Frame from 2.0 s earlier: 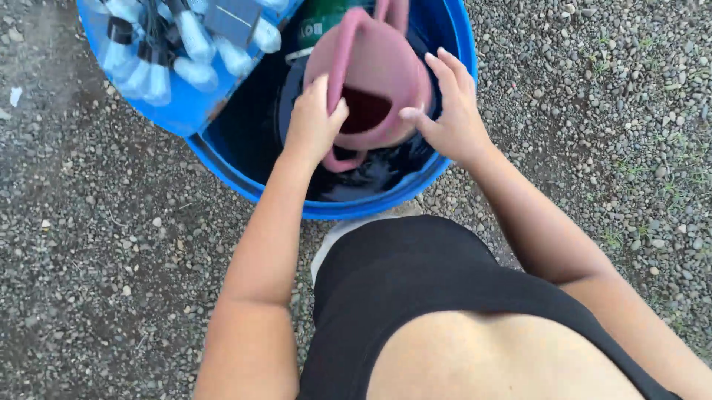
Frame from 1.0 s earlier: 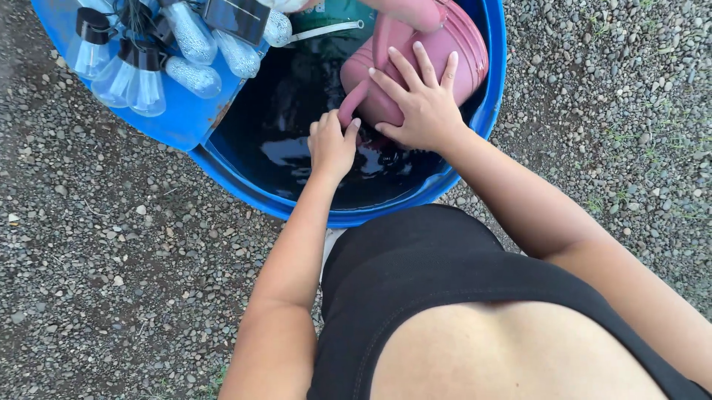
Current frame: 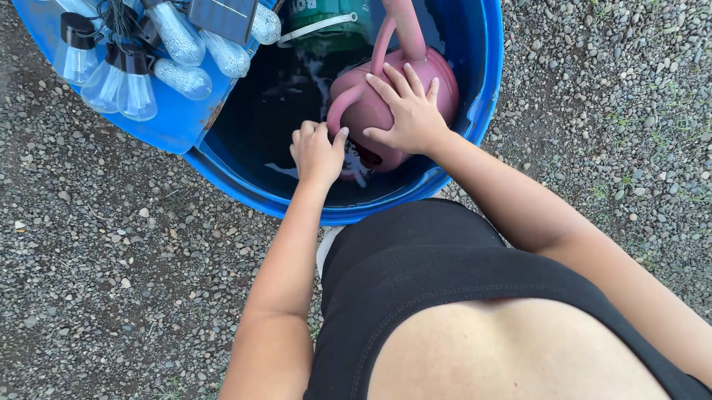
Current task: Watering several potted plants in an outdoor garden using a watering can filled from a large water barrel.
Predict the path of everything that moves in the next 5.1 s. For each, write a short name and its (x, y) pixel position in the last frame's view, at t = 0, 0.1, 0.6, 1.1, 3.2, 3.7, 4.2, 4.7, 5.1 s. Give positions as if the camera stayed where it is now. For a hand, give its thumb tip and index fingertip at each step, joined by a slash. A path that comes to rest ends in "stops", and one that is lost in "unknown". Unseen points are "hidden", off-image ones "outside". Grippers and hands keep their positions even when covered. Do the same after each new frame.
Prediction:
pink watering can: (392, 108) (391, 112) (383, 130) (376, 137) (604, 140) outside outside outside outside
left hand: (346, 132)/(331, 130) (345, 131)/(330, 130) (345, 128)/(330, 128) (347, 121)/(332, 115) (641, 60)/(675, 84) outside outside outside outside
right hand: (367, 138)/(369, 77) (366, 138)/(371, 78) (369, 131)/(375, 86) (371, 144)/(380, 95) outside outside outside outside outside

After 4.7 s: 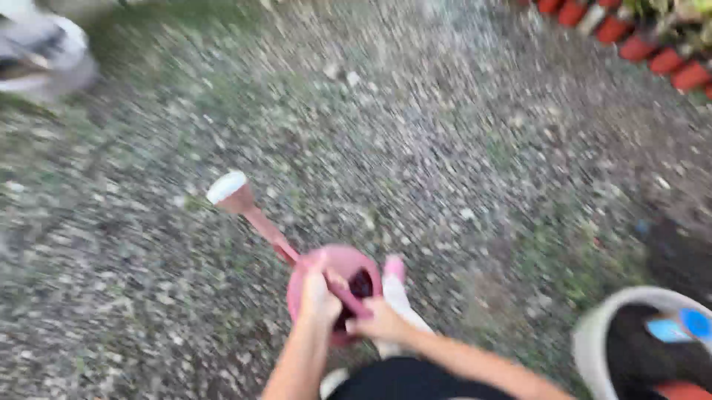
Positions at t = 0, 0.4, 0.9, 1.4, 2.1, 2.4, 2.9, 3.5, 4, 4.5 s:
pink watering can: (335, 292) (419, 200) (431, 117) (404, 27) outside outside outside outside outside outside
left hand: (321, 255)/(324, 273) (402, 174)/(405, 183) (433, 85)/(435, 96) outside/(408, 7) outside outside outside outside outside outside
right hand: (349, 334)/(357, 331) (434, 228)/(436, 229) (442, 144)/(443, 146) (419, 52)/(420, 53) outside outside outside outside outside outside

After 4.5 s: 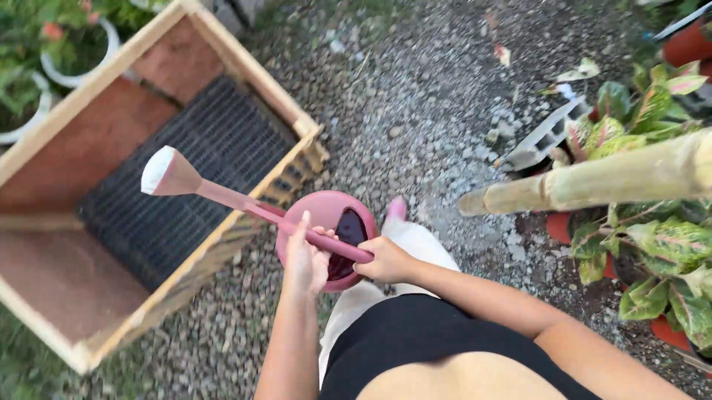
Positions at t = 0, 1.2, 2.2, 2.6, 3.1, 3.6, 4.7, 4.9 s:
pink watering can: (327, 239) outside outside outside outside outside outside outside
left hand: (302, 217)/(313, 224) outside outside outside outside outside outside outside
right hand: (358, 270)/(361, 268) outside outside outside outside outside outside outside

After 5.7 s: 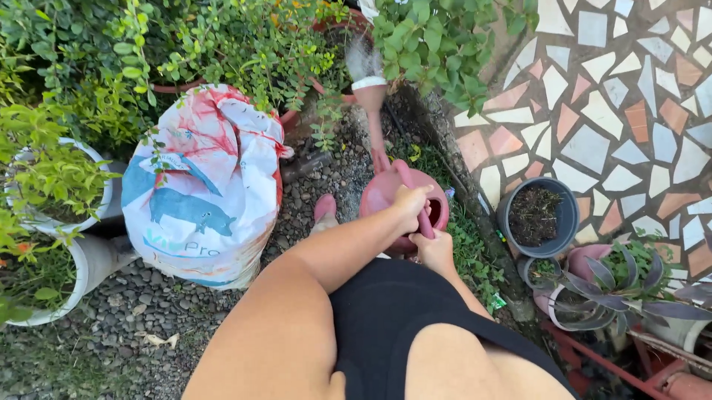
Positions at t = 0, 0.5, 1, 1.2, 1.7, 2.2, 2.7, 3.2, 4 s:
pink watering can: (404, 209) (397, 212) (393, 198) (390, 189) (389, 187) (390, 192) (392, 195) (390, 193) (373, 193)
left hand: (431, 185)/(423, 191) (421, 185)/(415, 193) (418, 168)/(413, 178) (415, 156)/(410, 169) (414, 152)/(410, 166) (413, 157)/(410, 172) (415, 158)/(410, 172) (409, 158)/(406, 171) (378, 158)/(379, 167)
right hand: (412, 235)/(413, 238) (406, 241)/(407, 242) (400, 224)/(404, 230) (397, 214)/(400, 220) (396, 209)/(399, 215) (397, 215)/(400, 220) (398, 216)/(400, 222) (399, 217)/(401, 221) (392, 215)/(395, 218)

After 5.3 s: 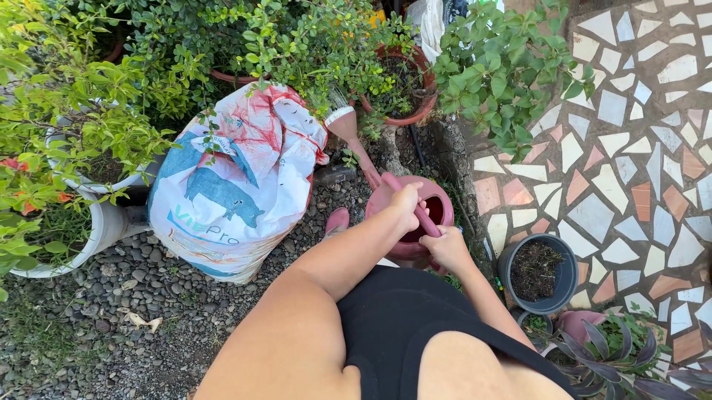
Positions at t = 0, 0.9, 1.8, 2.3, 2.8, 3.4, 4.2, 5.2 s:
pink watering can: (408, 216) (378, 183) (401, 138) (397, 134) (370, 139) (348, 148) (341, 149) (340, 147)
left hand: (419, 183)/(419, 191) (388, 131)/(387, 146) (381, 77)/(383, 96) (401, 81)/(403, 94) (388, 94)/(392, 109) (366, 105)/(371, 120) (358, 104)/(364, 120) (356, 102)/(362, 119)
right hand: (423, 240)/(426, 244) (399, 204)/(404, 207) (422, 150)/(426, 154) (419, 140)/(422, 144) (396, 153)/(398, 159) (373, 164)/(374, 170) (362, 165)/(363, 170) (362, 164)/(364, 170)

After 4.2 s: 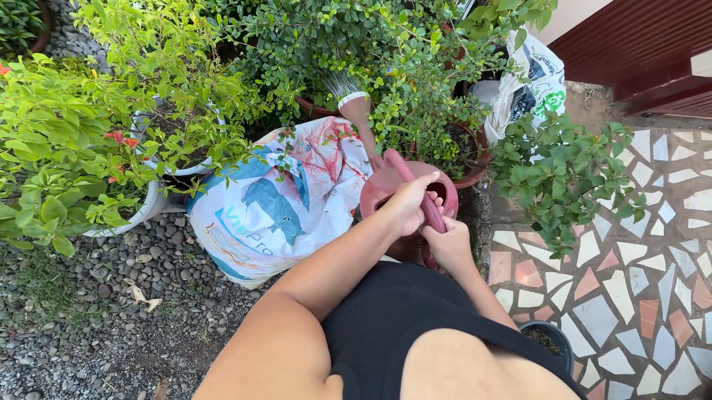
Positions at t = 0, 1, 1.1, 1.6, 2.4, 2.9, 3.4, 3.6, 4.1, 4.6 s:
pink watering can: (408, 208) (407, 205) (407, 206) (408, 204) (445, 209) (499, 254) (515, 212) (519, 176) (557, 120) (558, 118)
left hand: (434, 173)/(434, 187) (434, 172)/(433, 186) (434, 172)/(433, 186) (435, 170)/(434, 185) (486, 210)/(488, 224) (549, 252)/(554, 276) (587, 205)/(585, 225) (598, 156)/(587, 177) (617, 74)/(612, 101) (623, 64)/(611, 91)
right hand: (424, 227)/(424, 233) (424, 227)/(424, 232) (425, 226)/(425, 232) (425, 226)/(426, 231) (467, 251)/(464, 249) (523, 307)/(521, 297) (539, 248)/(541, 252) (550, 197)/(551, 201) (578, 117)/(581, 121) (585, 107)/(589, 110)

